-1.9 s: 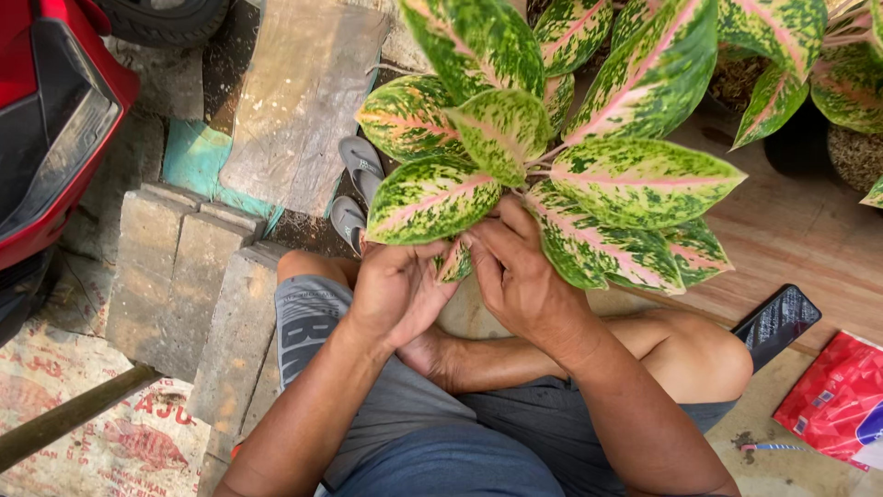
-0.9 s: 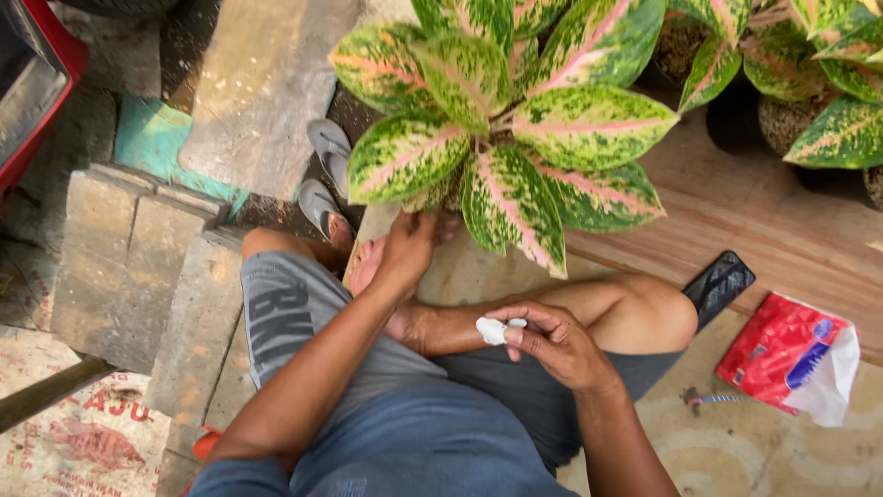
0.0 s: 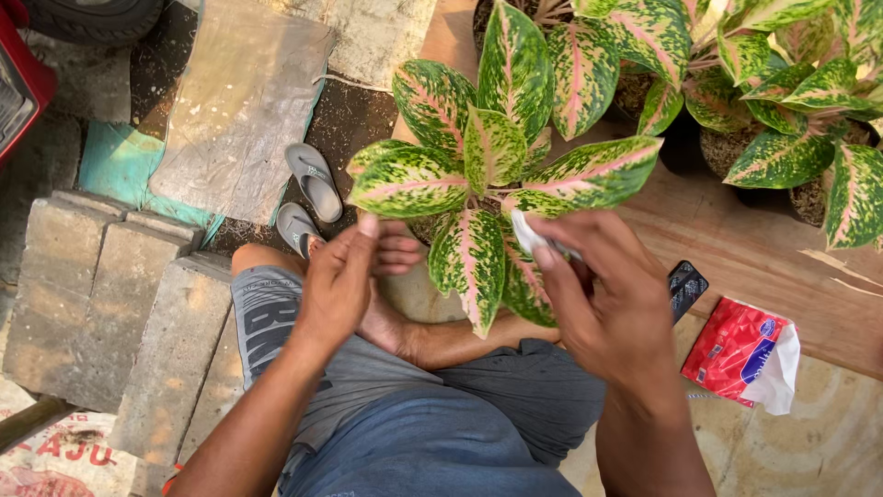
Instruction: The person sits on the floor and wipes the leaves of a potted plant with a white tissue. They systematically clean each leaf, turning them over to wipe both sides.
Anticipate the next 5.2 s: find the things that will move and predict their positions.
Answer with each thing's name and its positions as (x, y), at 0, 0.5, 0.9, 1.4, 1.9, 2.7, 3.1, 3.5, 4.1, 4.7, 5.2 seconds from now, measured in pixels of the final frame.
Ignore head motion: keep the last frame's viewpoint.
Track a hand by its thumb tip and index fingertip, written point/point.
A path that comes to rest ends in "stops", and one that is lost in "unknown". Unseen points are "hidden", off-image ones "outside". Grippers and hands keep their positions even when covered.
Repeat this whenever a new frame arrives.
potted plant with pink-veined leaves: (483, 193) (463, 188) (468, 190) (470, 195) (470, 190) (462, 188) (463, 186) (464, 183) (476, 174) (474, 175) (476, 188)
crumpled white tissue: (528, 233) (463, 219) (457, 216) (429, 248) (462, 220) (425, 264) (458, 295) (443, 209) (673, 255) (482, 366) (471, 283)
left hand: (377, 228)/(404, 230) (449, 280)/(452, 222) (442, 289)/(445, 228) (445, 281)/(458, 236) (434, 279)/(450, 214) (418, 233)/(447, 201) (406, 228)/(437, 198) (355, 226)/(442, 202) (394, 246)/(410, 243) (404, 220)/(385, 184) (371, 217)/(380, 232)
right hand: (542, 257)/(537, 225) (467, 235)/(464, 209) (461, 231)/(459, 212) (451, 257)/(433, 239) (487, 235)/(468, 216) (446, 284)/(429, 262) (484, 315)/(465, 292) (449, 221)/(443, 200) (694, 289)/(696, 257) (503, 376)/(487, 358) (495, 297)/(481, 276)

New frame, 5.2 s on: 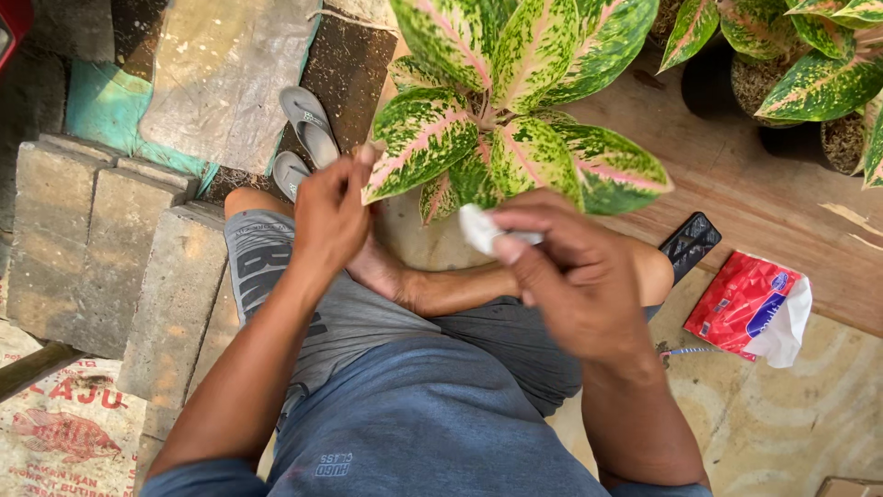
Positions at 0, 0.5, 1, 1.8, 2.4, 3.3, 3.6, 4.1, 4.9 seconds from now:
potted plant with pink-veined leaves: (490, 121) (467, 125) (472, 126) (483, 124) (484, 122) (468, 127) (471, 128) (473, 129) (479, 126)
crumpled white tissue: (481, 229) (461, 243) (468, 160) (473, 174) (481, 160) (467, 175) (453, 185) (455, 187) (428, 227)
left hand: (371, 165)/(381, 184) (470, 204)/(475, 201) (446, 233)/(457, 177) (452, 236)/(471, 199) (429, 230)/(436, 215) (434, 238)/(421, 240) (427, 212)/(454, 178) (428, 201)/(451, 177) (416, 191)/(441, 171)
right hand: (507, 245)/(493, 222) (480, 260)/(471, 232) (477, 182)/(471, 157) (479, 180)/(475, 163) (493, 165)/(483, 146) (486, 186)/(473, 163) (469, 208)/(455, 178) (477, 209)/(458, 180) (444, 242)/(426, 218)

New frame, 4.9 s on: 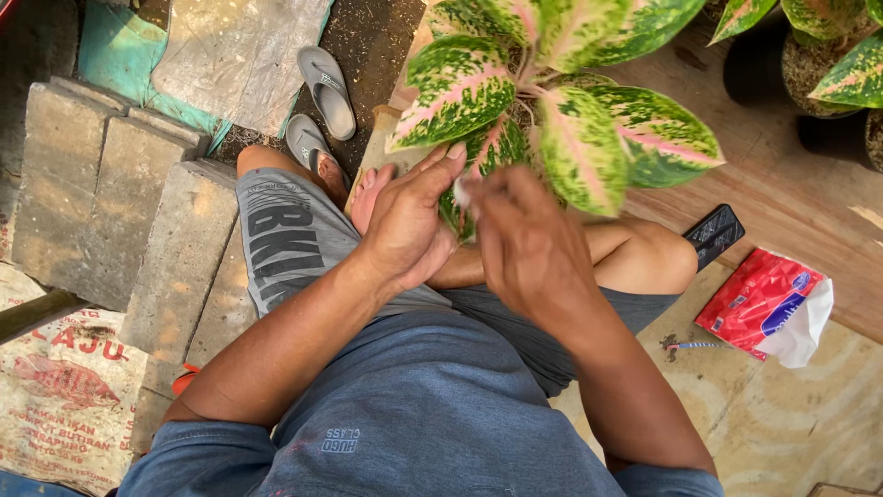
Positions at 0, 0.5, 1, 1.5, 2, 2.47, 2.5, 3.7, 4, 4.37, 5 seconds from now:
potted plant with pink-veined leaves: (524, 88) (523, 90) (530, 91) (526, 90) (520, 91) (524, 94) (522, 91) (526, 94) (526, 94) (526, 83) (514, 70)
crumpled white tissue: (464, 192) (481, 173) (449, 197) (478, 157) (505, 213) (451, 243) (460, 225) (446, 322) (573, 335) (668, 282) (668, 259)
left hand: (448, 155)/(475, 137) (448, 154)/(477, 144) (451, 148)/(478, 141) (445, 147)/(480, 136) (443, 147)/(476, 135) (441, 155)/(471, 146) (441, 155)/(471, 145) (426, 180)/(480, 164) (427, 220)/(449, 215) (457, 157)/(455, 136) (418, 57)/(418, 59)
right hand: (480, 209)/(463, 182) (495, 190)/(480, 164) (472, 209)/(452, 190) (511, 178)/(477, 159) (532, 218)/(495, 198) (485, 260)/(456, 229) (492, 253)/(466, 220) (473, 327)/(440, 314) (596, 342)/(578, 328) (690, 305)/(687, 281) (699, 282)/(694, 255)

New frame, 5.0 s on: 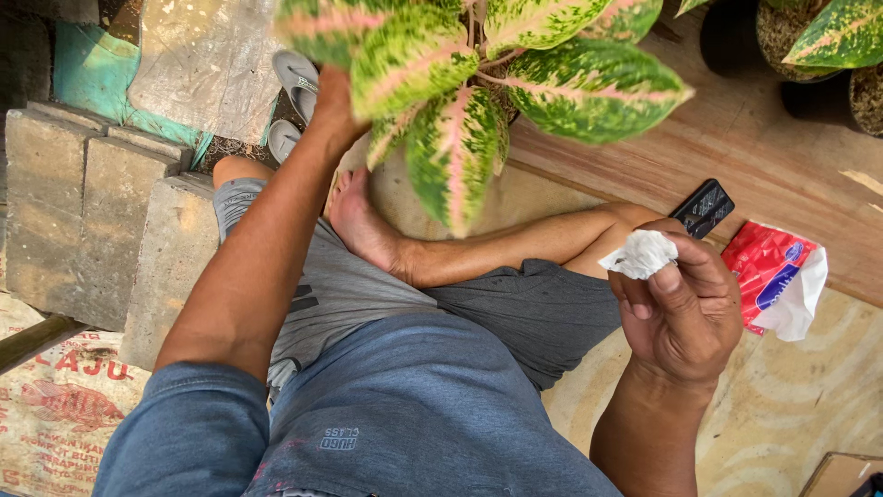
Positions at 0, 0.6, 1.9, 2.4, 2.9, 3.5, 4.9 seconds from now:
potted plant with pink-veined leaves: (480, 66) (464, 91) (478, 85) (472, 87) (469, 87) (475, 84) (481, 89)
crumpled white tissue: (640, 254) (484, 134) (425, 193) (469, 120) (419, 174) (470, 115) (421, 228)
left hand: (388, 56)/(389, 57) (457, 178)/(468, 122) (418, 137)/(457, 116) (419, 137)/(453, 120) (414, 126)/(457, 118) (454, 177)/(467, 133) (418, 146)/(460, 130)
right hand: (671, 276)/(665, 249) (490, 143)/(484, 114) (451, 212)/(437, 192) (471, 136)/(465, 113) (435, 188)/(424, 164) (474, 118)/(475, 105) (444, 246)/(416, 222)

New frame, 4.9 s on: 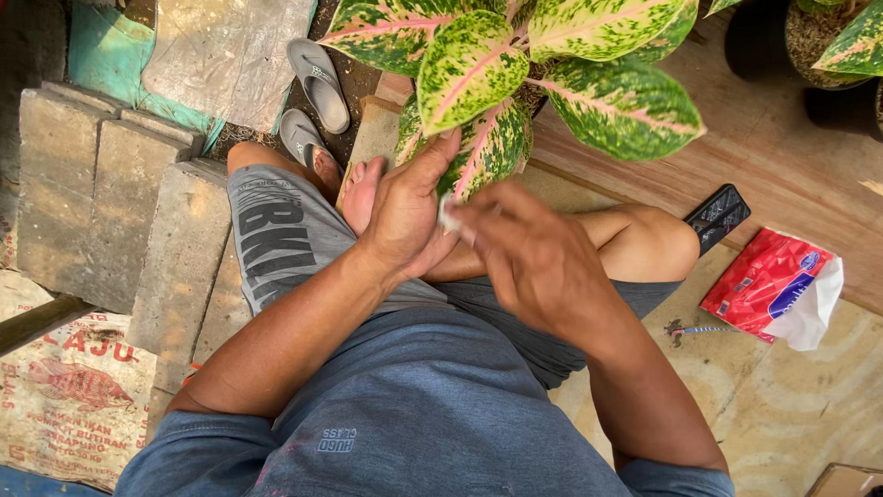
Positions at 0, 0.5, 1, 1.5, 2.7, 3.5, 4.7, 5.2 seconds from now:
crumpled white tissue: (450, 214) (492, 120) (496, 119) (518, 171) (564, 86) (484, 83) (517, 51) (516, 62)
left hand: (447, 130)/(489, 116) (451, 131)/(487, 104) (452, 130)/(491, 111) (447, 128)/(494, 112) (357, 84)/(426, 76) (470, 147)/(503, 47) (472, 142)/(492, 44) (467, 153)/(491, 56)
right hand: (473, 234)/(445, 208) (502, 134)/(492, 109) (510, 123)/(499, 101) (544, 190)/(535, 157) (574, 96)/(570, 72) (498, 104)/(493, 76) (542, 66)/(527, 44) (533, 90)/(527, 57)

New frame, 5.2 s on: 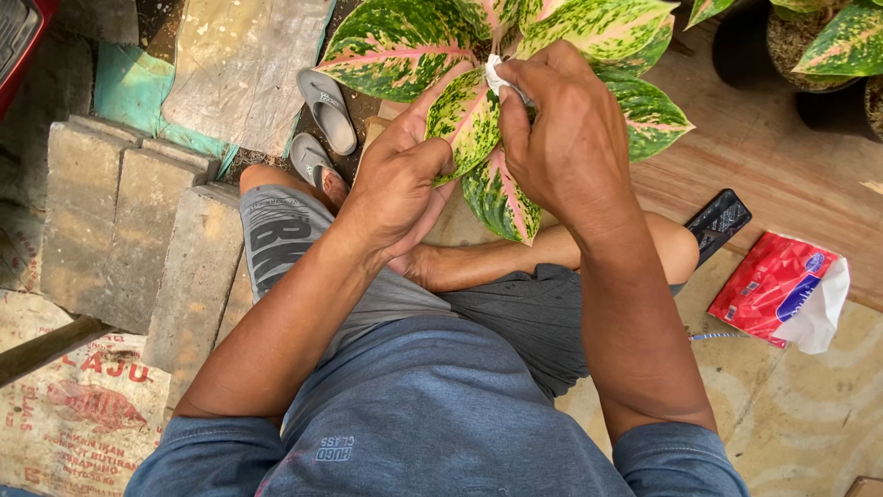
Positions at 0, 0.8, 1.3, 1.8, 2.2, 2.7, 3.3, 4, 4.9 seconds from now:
potted plant with pink-veined leaves: (499, 69) (496, 75) (493, 72) (502, 71) (501, 68) (498, 78) (484, 75) (494, 74) (485, 80)
crumpled white tissue: (497, 75) (475, 138) (490, 90) (491, 85) (487, 76) (672, 244) (649, 209) (541, 172) (479, 158)
left hand: (455, 160)/(475, 71) (441, 112)/(472, 75) (429, 101)/(462, 72) (369, 53)/(463, 46) (339, 29)/(487, 33) (364, 144)/(381, 147) (429, 144)/(430, 136) (336, 97)/(386, 106) (359, 95)/(484, 91)
right hand: (513, 99)/(507, 70) (491, 150)/(478, 123) (512, 120)/(508, 95) (495, 99)/(486, 74) (498, 78)/(491, 59) (692, 263)/(686, 240) (674, 232)/(664, 202) (554, 192)/(555, 154) (506, 182)/(495, 153)

